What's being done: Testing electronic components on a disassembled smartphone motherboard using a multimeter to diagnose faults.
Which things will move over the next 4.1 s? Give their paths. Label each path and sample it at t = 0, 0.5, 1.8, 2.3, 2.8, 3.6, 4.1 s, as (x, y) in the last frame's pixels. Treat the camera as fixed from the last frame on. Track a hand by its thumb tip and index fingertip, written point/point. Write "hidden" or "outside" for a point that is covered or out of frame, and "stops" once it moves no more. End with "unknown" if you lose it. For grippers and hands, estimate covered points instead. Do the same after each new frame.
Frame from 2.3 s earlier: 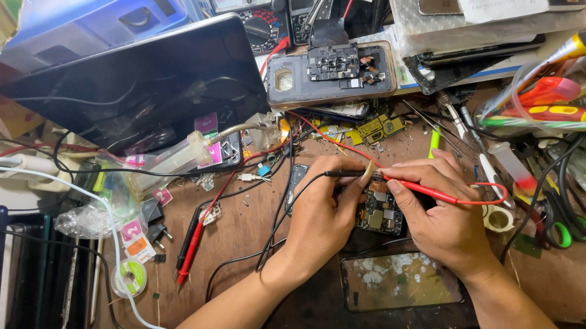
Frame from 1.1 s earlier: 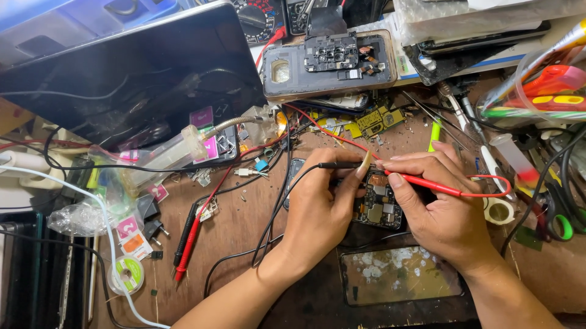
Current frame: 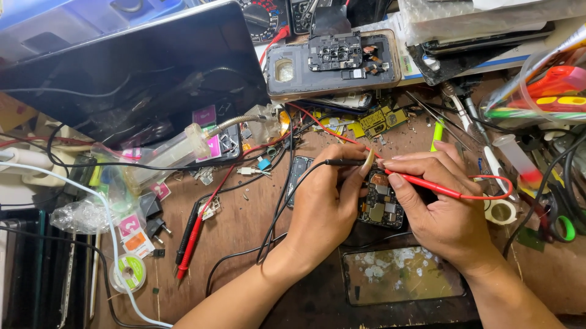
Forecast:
red multimeter probe: (425, 184) (420, 185) (417, 185) (418, 185) (436, 176) (401, 121) (401, 121)
black multimeter probe: (346, 163) (347, 162) (345, 161) (346, 162) (320, 152) hidden hidden
opened smartphone with exposed motherboard: (361, 196) (361, 196) (361, 196) (361, 196) (361, 196) (361, 196) (346, 192)
left hand: (364, 166)/(366, 161) (366, 165)/(368, 161) (365, 164)/(366, 161) (364, 165)/(367, 161) (351, 153)/(351, 149) (271, 128)/(308, 140) (276, 132)/(299, 144)
right hand: (393, 174)/(387, 169) (390, 175)/(384, 170) (388, 175)/(382, 170) (388, 175)/(382, 171) (403, 170)/(398, 157) (409, 172)/(413, 169) (357, 232)/(371, 175)

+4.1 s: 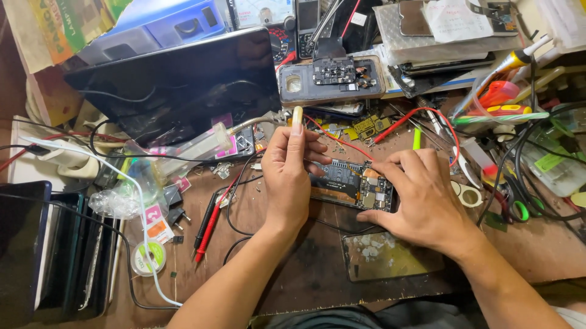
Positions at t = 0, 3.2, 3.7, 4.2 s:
opened smartphone with exposed motherboard: (350, 185) hidden hidden (323, 173)
right hand: (359, 223)/(369, 172) (380, 186)/(377, 168) (382, 183)/(378, 169) (405, 158)/(399, 157)

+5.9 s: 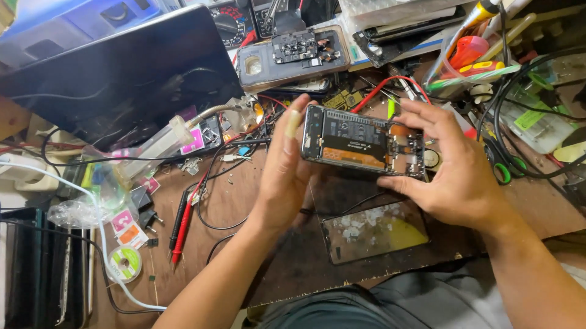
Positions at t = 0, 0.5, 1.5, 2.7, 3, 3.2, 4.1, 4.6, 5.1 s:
opened smartphone with exposed motherboard: (363, 143) (367, 180) (347, 176) stops
black power cable: (482, 123) (482, 123) (482, 123) (482, 103) (480, 103) (479, 102) (474, 113) stops
left hand: (289, 139)/(304, 101) (367, 218)/(366, 142) (359, 210)/(356, 153) (353, 212)/(354, 153) (354, 213)/(354, 153) (355, 212)/(354, 153) (353, 208)/(355, 155) stops
right hand: (380, 187)/(405, 105) (379, 214)/(395, 140) (530, 139)/(534, 134) (502, 80)/(498, 62) (495, 82)/(491, 59) (499, 84)/(501, 63) (534, 107)/(538, 80) (514, 72)/(549, 35) (511, 73)/(554, 35)

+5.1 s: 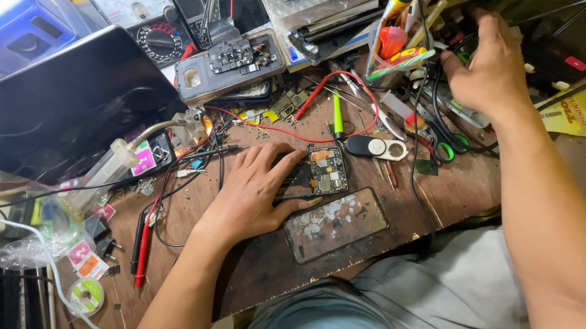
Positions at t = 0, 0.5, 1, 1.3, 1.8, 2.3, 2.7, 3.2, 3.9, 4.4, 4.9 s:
test lead bundle with colored clips: hidden hidden hidden hidden hidden hidden hidden (462, 236) (372, 199) (374, 185) (397, 174)
left hand: (310, 205)/(304, 153) (310, 204)/(303, 153) (310, 205)/(303, 153) (309, 205)/(304, 153) (310, 204)/(303, 156) (308, 206)/(303, 156) (307, 206)/(303, 156) (308, 204)/(302, 154) (306, 206)/(301, 154) (334, 244)/(338, 170) (445, 208)/(440, 196)
right hand: (444, 55)/(476, 14) (442, 56)/(471, 18) (442, 56)/(471, 17) (447, 58)/(471, 20) (486, 134)/(487, 121) (530, 176)/(547, 173) (516, 156)/(543, 150) (481, 203)/(465, 161) (384, 182)/(376, 177) (399, 168)/(389, 171) (410, 150)/(401, 152)

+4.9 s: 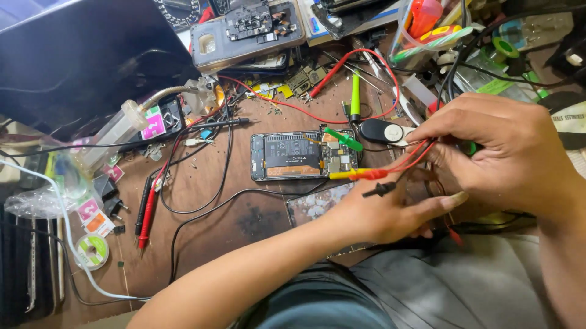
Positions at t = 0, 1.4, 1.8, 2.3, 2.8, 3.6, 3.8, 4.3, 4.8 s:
test lead bundle with colored clips: (410, 163) (408, 208) (414, 183) (406, 188) (404, 187) (412, 182) (416, 184) (419, 185) (423, 196)
left hand: (458, 202)/(454, 190) (322, 139)/(337, 122) (315, 132)/(315, 103) (290, 151)/(320, 120) (287, 152)/(315, 117) (293, 142)/(316, 116) (291, 148)/(317, 116) (297, 115)/(302, 97) (318, 100)/(331, 87)
right hand: (428, 138)/(418, 139) (338, 141)/(333, 113) (373, 115)/(363, 104) (353, 131)/(357, 116) (349, 125)/(345, 115) (363, 115)/(359, 101) (366, 115)/(359, 104) (369, 112)/(365, 102) (372, 119)/(372, 109)

